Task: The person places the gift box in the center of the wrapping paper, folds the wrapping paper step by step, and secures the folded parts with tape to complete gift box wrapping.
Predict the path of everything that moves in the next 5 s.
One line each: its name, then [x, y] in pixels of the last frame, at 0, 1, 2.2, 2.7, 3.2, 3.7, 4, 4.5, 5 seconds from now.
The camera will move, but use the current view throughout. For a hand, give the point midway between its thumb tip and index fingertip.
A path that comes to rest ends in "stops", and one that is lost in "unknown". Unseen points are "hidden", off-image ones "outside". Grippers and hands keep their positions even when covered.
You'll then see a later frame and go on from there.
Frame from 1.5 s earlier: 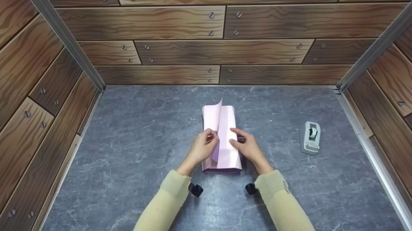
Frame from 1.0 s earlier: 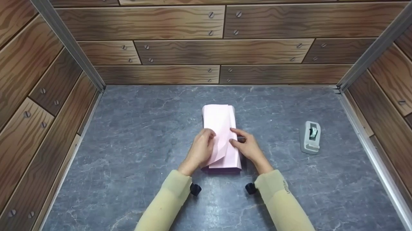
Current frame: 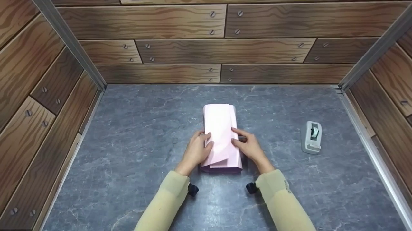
left hand: [217, 139] [213, 140] [222, 143] stops

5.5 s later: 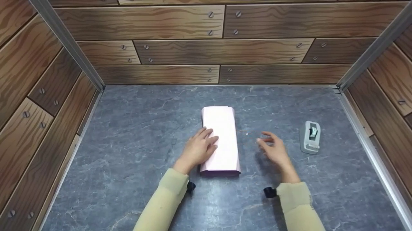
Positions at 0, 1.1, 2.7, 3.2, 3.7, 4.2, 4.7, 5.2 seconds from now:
right hand: [264, 138] [323, 140] [318, 146] [317, 145] [317, 146] [316, 150] [316, 153] [317, 154]

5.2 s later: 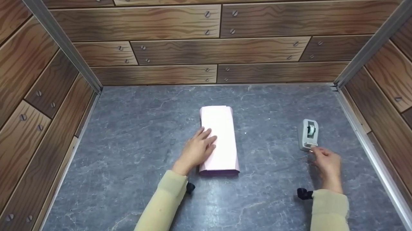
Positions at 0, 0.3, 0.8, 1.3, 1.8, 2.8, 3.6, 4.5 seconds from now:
piece of clear tape: [312, 149] [310, 149] [311, 148] [303, 149] [260, 141] [228, 130] stops
right hand: [315, 151] [314, 154] [316, 152] [306, 152] [264, 145] [233, 133] [234, 134] [236, 131]

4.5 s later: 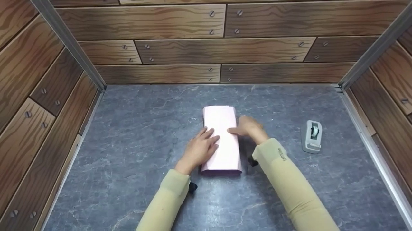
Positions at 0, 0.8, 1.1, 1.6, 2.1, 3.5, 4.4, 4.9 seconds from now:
right hand: [239, 132] [248, 140] [247, 141] [240, 149] [238, 144] [238, 143] [239, 143] [242, 141]

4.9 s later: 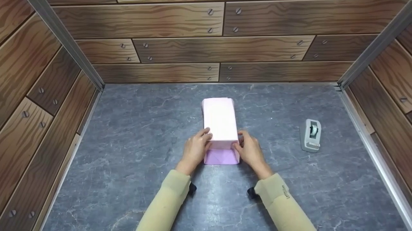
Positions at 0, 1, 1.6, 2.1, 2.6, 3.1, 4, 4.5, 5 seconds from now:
right hand: [241, 140] [243, 155] [243, 157] [243, 148] [244, 152] [242, 154] [233, 155] [232, 157] [232, 160]

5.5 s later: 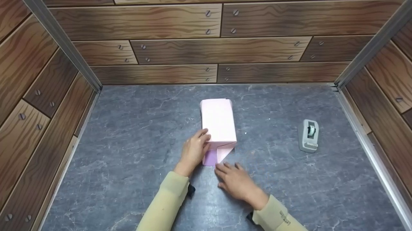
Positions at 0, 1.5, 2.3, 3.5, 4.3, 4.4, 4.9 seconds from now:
left hand: [217, 142] [216, 142] [217, 142] [210, 144] [208, 150] [207, 150] [206, 154]
right hand: [222, 178] [223, 174] [237, 142] [234, 140] stops

